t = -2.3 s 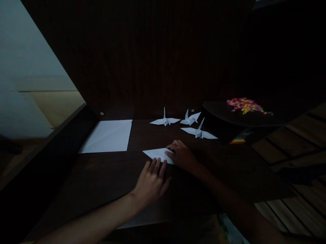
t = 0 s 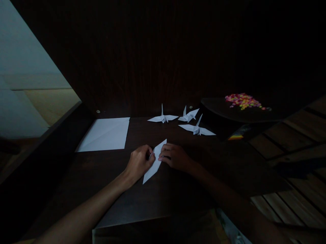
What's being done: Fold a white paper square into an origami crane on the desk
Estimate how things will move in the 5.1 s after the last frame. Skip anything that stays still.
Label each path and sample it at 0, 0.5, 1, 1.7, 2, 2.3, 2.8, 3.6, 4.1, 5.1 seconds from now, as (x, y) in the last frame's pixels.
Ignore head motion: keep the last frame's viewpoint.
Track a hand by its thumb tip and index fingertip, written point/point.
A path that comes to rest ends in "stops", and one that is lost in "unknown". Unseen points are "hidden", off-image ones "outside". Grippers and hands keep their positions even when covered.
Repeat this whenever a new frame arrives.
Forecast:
partly folded white paper crane: (156, 158) (157, 158) (161, 157) (159, 150) stops
right hand: (159, 159)/(159, 160) (160, 158)/(159, 159) (163, 152)/(161, 154) (161, 156)/(161, 157) (160, 153)/(162, 155) (160, 153)/(163, 154) (160, 154)/(163, 155) (159, 153)/(163, 154) (160, 153)/(163, 154) (164, 155)/(166, 155)

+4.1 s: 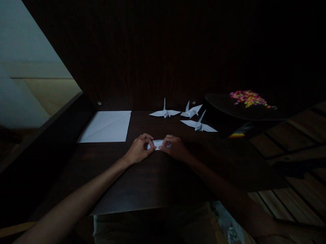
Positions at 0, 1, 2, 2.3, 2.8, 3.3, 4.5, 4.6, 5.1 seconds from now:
left hand: (154, 147)/(153, 149) (154, 146)/(152, 150) (150, 146)/(155, 142) (154, 148)/(158, 148) (155, 153)/(158, 148) (155, 156)/(157, 145) (158, 155)/(155, 152) (157, 154)/(156, 150) (155, 150)/(155, 143)
right hand: (160, 147)/(164, 148) (164, 149)/(167, 149) (167, 144)/(166, 146) (163, 144)/(162, 146) (161, 152)/(160, 145) (160, 160)/(159, 144) (159, 154)/(160, 152) (160, 152)/(159, 151) (162, 148)/(163, 143)

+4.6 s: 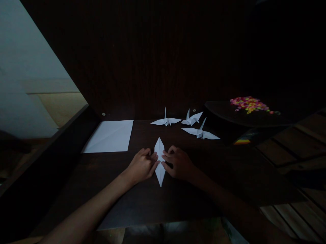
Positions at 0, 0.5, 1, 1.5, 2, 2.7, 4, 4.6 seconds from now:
partly folded white paper crane: (160, 160) (160, 158) (161, 151) (161, 153) (161, 154) (160, 155) stops
left hand: (159, 163)/(159, 159) (157, 159)/(157, 152) (160, 153)/(156, 146) (161, 154)/(157, 156) (161, 153)/(156, 149) (160, 155)/(154, 153) (160, 153)/(160, 150) (160, 153)/(159, 152)
right hand: (162, 161)/(162, 160) (164, 157)/(165, 152) (164, 151)/(168, 144) (163, 153)/(168, 145) (162, 154)/(168, 148) (165, 152)/(161, 151) (161, 156)/(163, 157) (160, 157)/(160, 157)

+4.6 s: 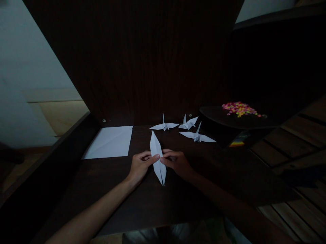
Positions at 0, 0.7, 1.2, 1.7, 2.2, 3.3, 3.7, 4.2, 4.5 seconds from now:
right hand: (160, 160)/(160, 161) (162, 157)/(164, 151) (162, 157)/(162, 157) (162, 157)/(160, 156) (162, 158)/(162, 157) (161, 160)/(162, 158) (162, 159)/(164, 158) (160, 160)/(162, 158) (162, 157)/(165, 156)

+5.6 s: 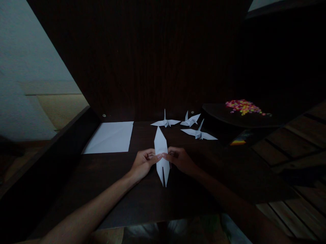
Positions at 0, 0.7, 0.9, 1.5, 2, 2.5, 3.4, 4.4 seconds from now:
partly folded white paper crane: (162, 156) (162, 158) (162, 159) (166, 168) (163, 160) (159, 156) (147, 146) (159, 160)
left hand: (164, 157)/(163, 158) (161, 153)/(159, 158) (162, 154)/(157, 159) (164, 156)/(163, 165) (163, 155)/(161, 160) (162, 154)/(162, 156) (152, 143)/(153, 148) (165, 159)/(164, 165)
right hand: (162, 154)/(167, 160) (162, 158)/(167, 163) (163, 155)/(169, 163) (164, 154)/(170, 163) (160, 161)/(158, 163) (159, 168)/(165, 173) (159, 162)/(164, 175) (163, 156)/(164, 160)

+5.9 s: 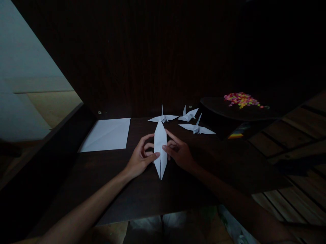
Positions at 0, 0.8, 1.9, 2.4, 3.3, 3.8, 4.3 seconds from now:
left hand: (161, 154)/(154, 137) (160, 153)/(157, 147) (158, 153)/(155, 151) (158, 152)/(158, 150) (158, 151)/(155, 138) (159, 150)/(158, 145) (163, 155)/(160, 151)
right hand: (163, 147)/(164, 130) (162, 152)/(162, 148) (164, 153)/(159, 149) (165, 152)/(161, 154) (161, 152)/(160, 147) (164, 146)/(169, 140) (162, 147)/(166, 152)

